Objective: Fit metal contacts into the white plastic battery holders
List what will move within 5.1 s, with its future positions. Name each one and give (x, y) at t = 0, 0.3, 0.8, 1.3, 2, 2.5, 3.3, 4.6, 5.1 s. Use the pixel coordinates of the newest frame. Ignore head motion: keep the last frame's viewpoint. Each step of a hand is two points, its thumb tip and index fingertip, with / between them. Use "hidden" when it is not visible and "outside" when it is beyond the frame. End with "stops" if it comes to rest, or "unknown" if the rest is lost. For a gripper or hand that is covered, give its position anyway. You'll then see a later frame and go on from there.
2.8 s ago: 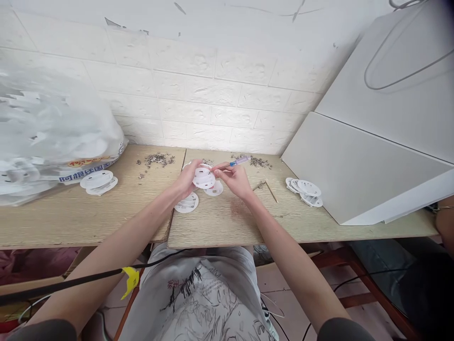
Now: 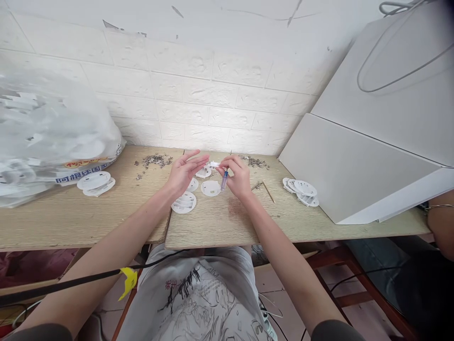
white round plastic battery holder: (212, 166) (210, 168) (211, 177) (216, 216) (214, 219) (214, 183) (211, 182) (209, 179) (209, 178)
small screwdriver with blue and clear handle: (225, 176) (224, 177) (225, 178) (245, 167) (242, 167) (255, 164) (249, 164) (251, 164) (252, 160)
left hand: (201, 163)/(201, 152) (199, 157)/(203, 158) (208, 171)/(209, 171) (217, 210)/(219, 213) (212, 210)/(219, 214) (218, 177)/(215, 176) (213, 175)/(212, 174) (212, 172)/(209, 171) (212, 171)/(209, 171)
right hand: (218, 167)/(219, 170) (216, 169)/(217, 172) (215, 168)/(216, 171) (235, 156)/(234, 161) (234, 155)/(229, 162) (260, 168)/(256, 163) (252, 166)/(248, 164) (252, 167)/(250, 167) (250, 161)/(248, 164)

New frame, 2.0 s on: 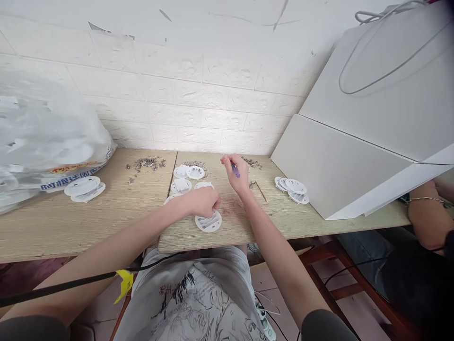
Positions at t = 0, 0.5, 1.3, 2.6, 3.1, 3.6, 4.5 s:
white round plastic battery holder: (208, 221) (207, 185) (204, 184) (202, 181) (202, 180) (199, 176) (196, 174)
small screwdriver with blue and clear handle: (234, 168) (248, 164) (242, 164) (244, 165) (245, 161) (221, 159) (208, 165)
left hand: (206, 212)/(212, 215) (211, 178)/(208, 178) (206, 176)/(205, 175) (205, 173)/(202, 172) (204, 173)/(202, 173) (202, 171)/(199, 168) (194, 172)/(202, 172)
right hand: (225, 156)/(221, 163) (252, 168)/(248, 163) (245, 167)/(242, 165) (245, 167)/(243, 167) (242, 162)/(241, 165) (215, 164)/(215, 163) (201, 172)/(202, 171)

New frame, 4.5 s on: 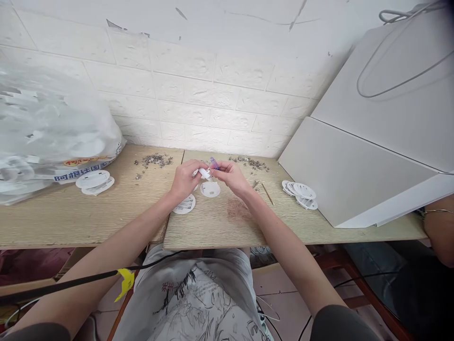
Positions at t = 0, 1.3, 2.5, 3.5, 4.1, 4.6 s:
white round plastic battery holder: (204, 173) (209, 178) stops
left hand: (201, 171)/(209, 171) (211, 173)/(211, 170) (213, 170)/(211, 172) (213, 175)/(210, 173) (210, 173)/(208, 173) (209, 171)/(210, 173)

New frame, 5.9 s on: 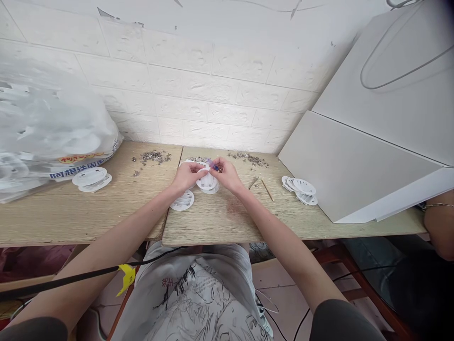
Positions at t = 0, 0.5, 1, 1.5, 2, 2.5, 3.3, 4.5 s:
white round plastic battery holder: (206, 179) (206, 180) (215, 166) (207, 162) (209, 164) (209, 163) (207, 161) (202, 162)
small screwdriver with blue and clear handle: (214, 166) (211, 168) (233, 157) (231, 162) (230, 152) (234, 155) stops
left hand: (211, 172)/(208, 171) (208, 174)/(206, 172) (213, 166)/(218, 159) (201, 151)/(205, 158) (206, 158)/(210, 160) (205, 156)/(210, 159) (200, 152)/(205, 156) (197, 150)/(202, 154)
right hand: (210, 170)/(211, 167) (208, 171)/(210, 167) (218, 159)/(223, 160) (236, 142)/(227, 157) (228, 146)/(224, 152) (219, 155)/(220, 157) (220, 155)/(220, 158) (219, 159)/(216, 160)

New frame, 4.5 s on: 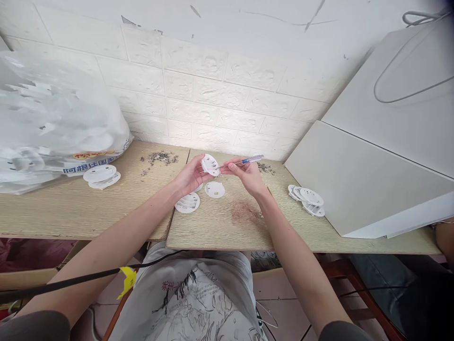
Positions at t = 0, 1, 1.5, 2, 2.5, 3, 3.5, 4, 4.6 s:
white round plastic battery holder: (210, 166) (213, 166) (213, 166) (214, 167) (215, 166) (214, 171) (217, 178) (233, 192) (231, 191)
small screwdriver with blue and clear handle: (243, 162) (242, 163) (239, 165) (240, 164) (240, 172) (231, 184) (237, 176) (242, 177) (242, 180)
left hand: (206, 154)/(210, 158) (210, 157)/(212, 161) (212, 159)/(213, 163) (214, 159)/(213, 162) (212, 163)/(214, 158) (215, 170)/(213, 172) (216, 171)/(217, 169) (230, 188)/(229, 189) (230, 183)/(218, 188)
right hand: (228, 164)/(224, 164) (226, 164)/(225, 166) (223, 166)/(222, 166) (223, 165)/(221, 168) (224, 163)/(222, 164) (223, 170)/(220, 173) (223, 169)/(221, 168) (236, 187)/(232, 188) (235, 183)/(233, 186)

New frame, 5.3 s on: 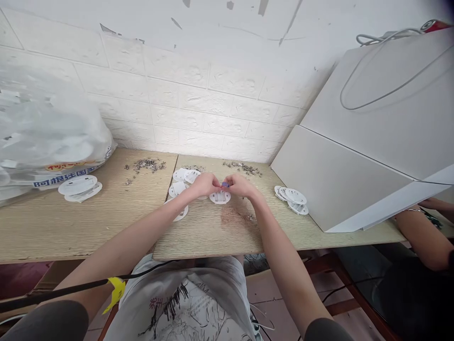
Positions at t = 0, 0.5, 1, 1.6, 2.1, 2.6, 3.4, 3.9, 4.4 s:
white round plastic battery holder: (220, 196) (221, 194) (222, 197) (221, 175) (214, 175) (212, 176) stops
small screwdriver with blue and clear handle: (226, 185) (224, 187) (227, 189) (243, 175) (243, 176) (237, 177) stops
left hand: (223, 190)/(218, 194) (222, 190)/(218, 193) (223, 189)/(221, 191) (219, 170)/(223, 173) (211, 167)/(214, 170) (212, 167)/(215, 172) stops
right hand: (224, 190)/(227, 190) (230, 191)/(226, 191) (229, 191)/(225, 191) (226, 168)/(226, 177) (224, 170)/(227, 171) (219, 175)/(222, 174) (220, 176)/(225, 176) (219, 178)/(223, 178) (218, 179)/(222, 179)

